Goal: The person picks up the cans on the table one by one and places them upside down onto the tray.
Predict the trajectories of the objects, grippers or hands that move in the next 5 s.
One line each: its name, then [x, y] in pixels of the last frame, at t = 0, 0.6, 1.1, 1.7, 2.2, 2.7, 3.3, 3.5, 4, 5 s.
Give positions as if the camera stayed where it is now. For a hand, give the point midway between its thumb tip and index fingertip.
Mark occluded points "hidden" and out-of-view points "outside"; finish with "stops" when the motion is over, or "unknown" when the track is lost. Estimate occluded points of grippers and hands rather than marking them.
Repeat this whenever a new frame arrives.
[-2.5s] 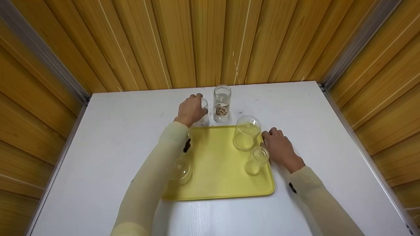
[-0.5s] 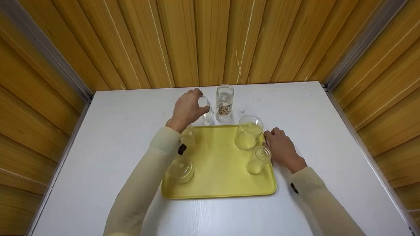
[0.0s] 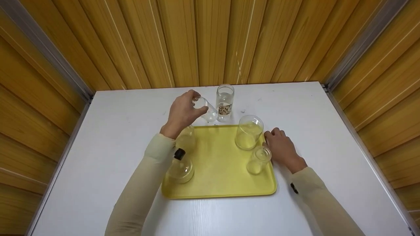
slim clear plastic can: [205, 109] [204, 110] [203, 111] [202, 114] [205, 116] [206, 121] [205, 122] [205, 122] [204, 121] [213, 121]
left hand: [207, 104] [203, 106] [200, 106] [197, 111] [196, 114] [194, 118] [193, 119] [192, 119] [191, 119] [199, 120]
right hand: [268, 141] [268, 141] [268, 142] [268, 141] [268, 141] [268, 141] [268, 142] [269, 141] [273, 129] [248, 119]

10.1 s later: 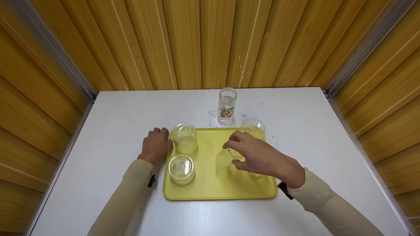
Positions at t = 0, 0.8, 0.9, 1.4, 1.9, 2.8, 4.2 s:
slim clear plastic can: [228, 157] [228, 165] [228, 165] [228, 167] stops
right hand: [233, 157] [229, 166] [229, 166] [229, 169] [228, 171] [227, 168] [224, 139]

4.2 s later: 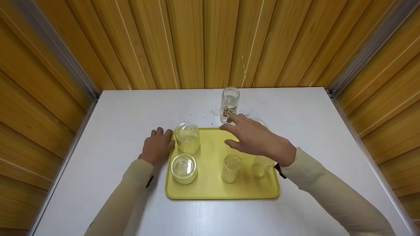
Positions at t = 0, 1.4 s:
right hand: [227, 138] [228, 110]

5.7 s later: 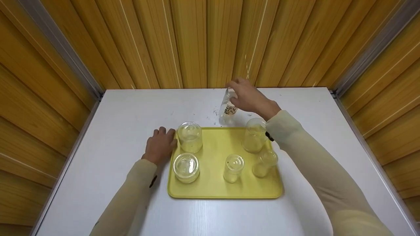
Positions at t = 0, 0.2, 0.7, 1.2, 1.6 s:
right hand: [231, 95] [232, 95] [236, 96] [241, 95] [245, 96]

